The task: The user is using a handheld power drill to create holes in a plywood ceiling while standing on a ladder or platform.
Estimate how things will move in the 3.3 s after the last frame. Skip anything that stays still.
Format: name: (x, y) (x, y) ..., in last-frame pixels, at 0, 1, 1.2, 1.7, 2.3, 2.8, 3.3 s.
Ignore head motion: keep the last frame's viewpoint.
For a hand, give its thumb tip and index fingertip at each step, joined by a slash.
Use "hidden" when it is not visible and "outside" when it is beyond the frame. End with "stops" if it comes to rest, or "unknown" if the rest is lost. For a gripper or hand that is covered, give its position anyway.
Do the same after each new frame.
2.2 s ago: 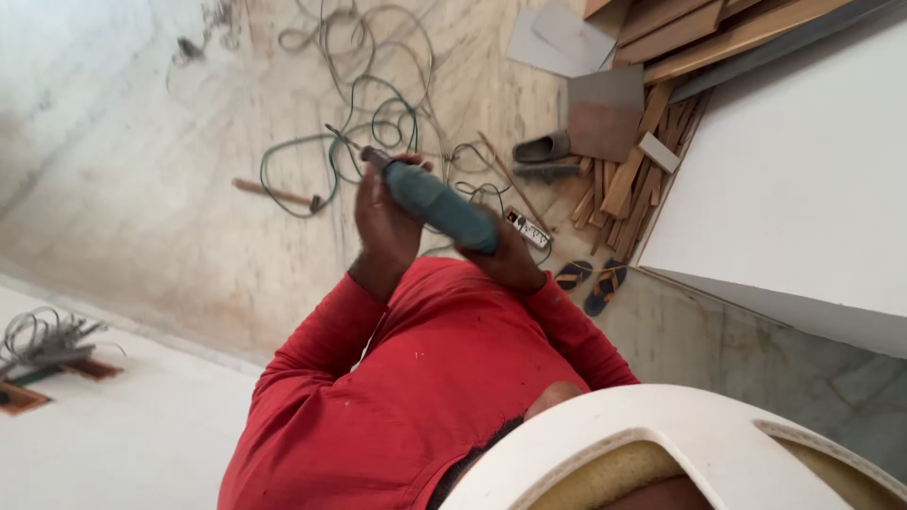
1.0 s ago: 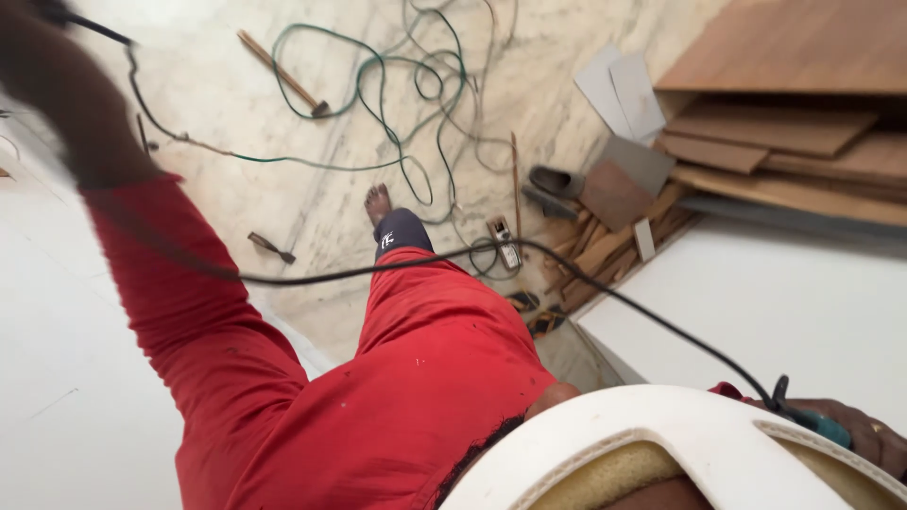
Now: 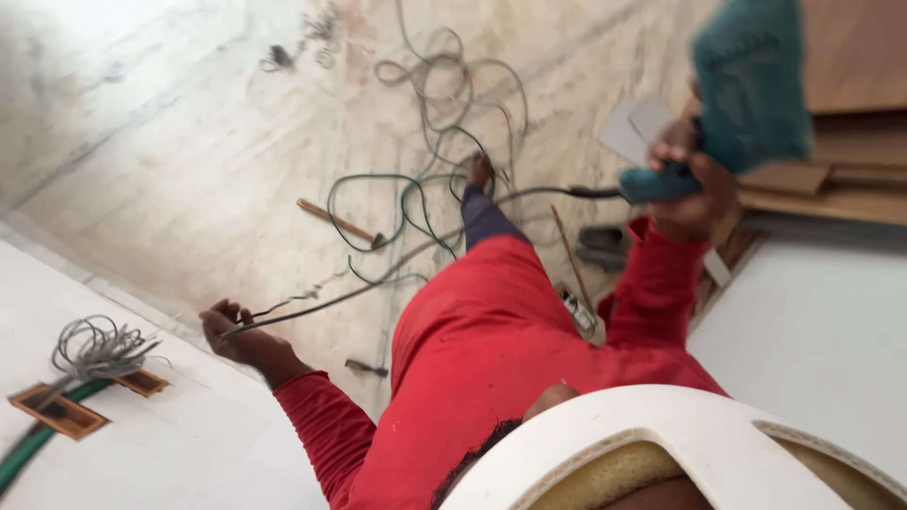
teal power drill: (744, 99) outside outside outside outside outside outside
black drill power cord: (411, 258) (448, 30) outside outside outside outside outside
left hand: (203, 310)/(227, 302) (357, 43)/(359, 56) outside outside outside outside outside
right hand: (703, 159)/(697, 144) outside outside outside outside outside outside

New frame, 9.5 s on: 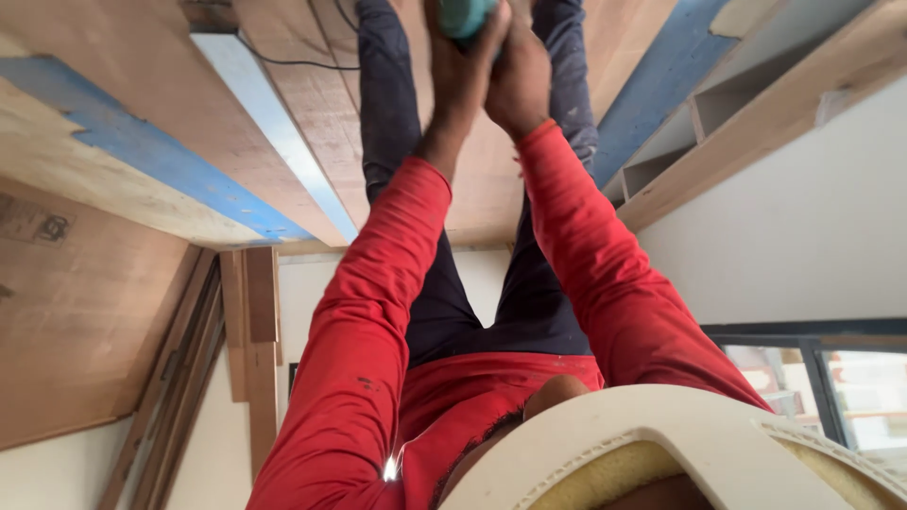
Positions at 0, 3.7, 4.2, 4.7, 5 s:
teal power drill: (463, 17) hidden hidden (687, 79) (625, 106)
black drill power cord: (305, 62) (505, 105) (537, 107) (513, 141) (506, 192)
left hand: (490, 17)/outside (463, 202)/(442, 174) (491, 200)/(472, 178) (474, 224)/(462, 218) (492, 270)/(474, 248)

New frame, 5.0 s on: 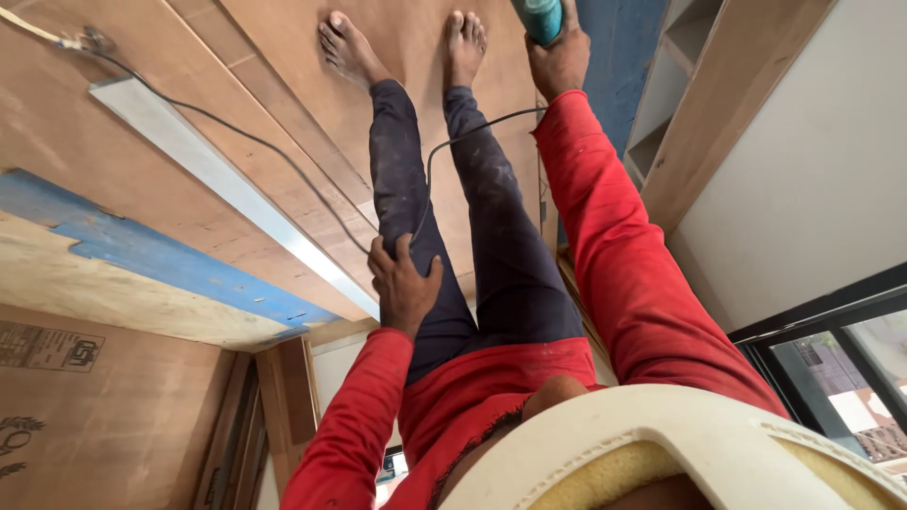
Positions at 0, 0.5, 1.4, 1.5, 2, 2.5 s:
teal power drill: (540, 17) (529, 51) (532, 55) (534, 56) (533, 57) (526, 60)
black drill power cord: (429, 159) (444, 169) (447, 172) (446, 172) (444, 170) (439, 168)
right hand: (532, 29)/outside (526, 71)/(547, 34) (527, 63)/(546, 46) (527, 63)/(546, 43) (525, 64)/(544, 53) (519, 67)/(537, 56)

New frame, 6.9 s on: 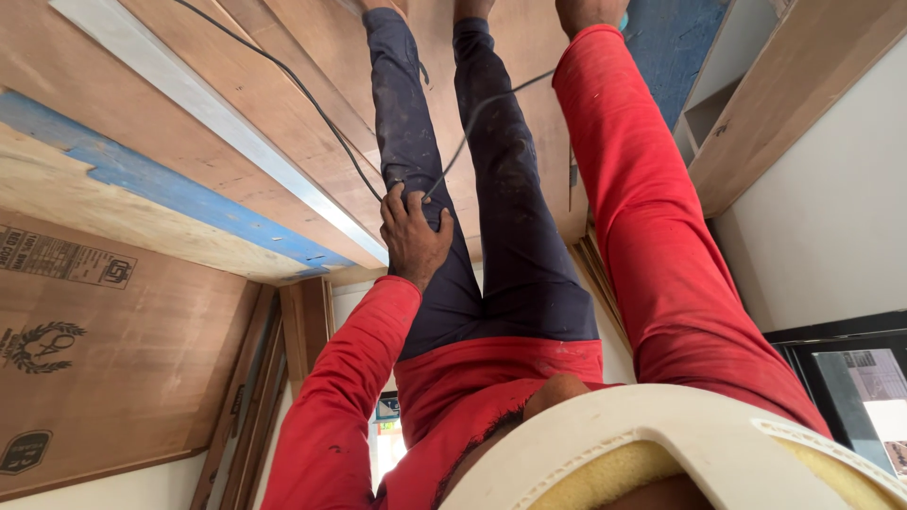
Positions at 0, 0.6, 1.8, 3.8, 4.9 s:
teal power drill: hidden (489, 42) (318, 60) (318, 61) (550, 147)
black drill power cord: (465, 137) (421, 154) (326, 173) (322, 171) (471, 230)
left hand: (446, 214)/(422, 196) (419, 238)/(399, 229) (368, 251)/(352, 241) (361, 248)/(346, 240) (450, 277)/(442, 273)

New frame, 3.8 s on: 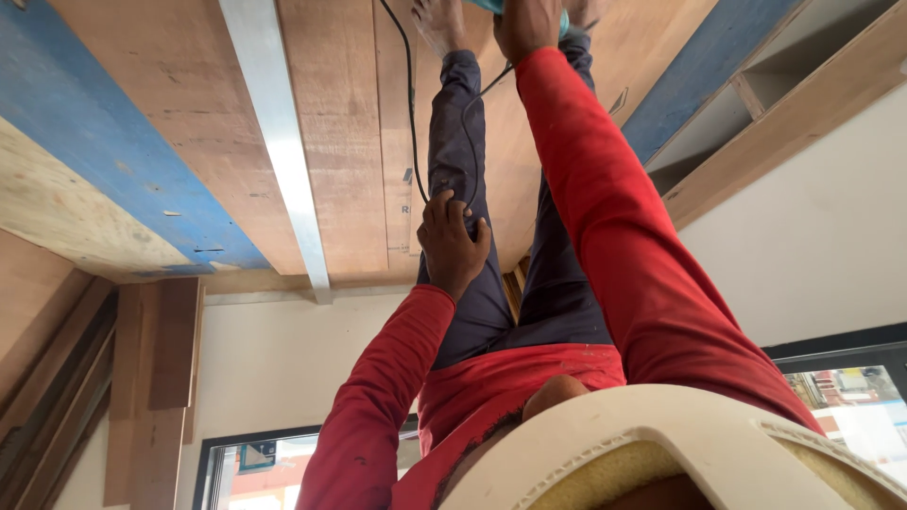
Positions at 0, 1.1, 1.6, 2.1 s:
teal power drill: (492, 6) (594, 173) (590, 182) hidden
black drill power cord: (463, 125) (527, 235) (521, 229) (520, 228)
left hand: (481, 224)/(465, 211) (496, 281)/(489, 276) stops
right hand: (506, 15)/outside (582, 189)/(609, 175) (586, 176)/(596, 177) (581, 169)/(583, 173)

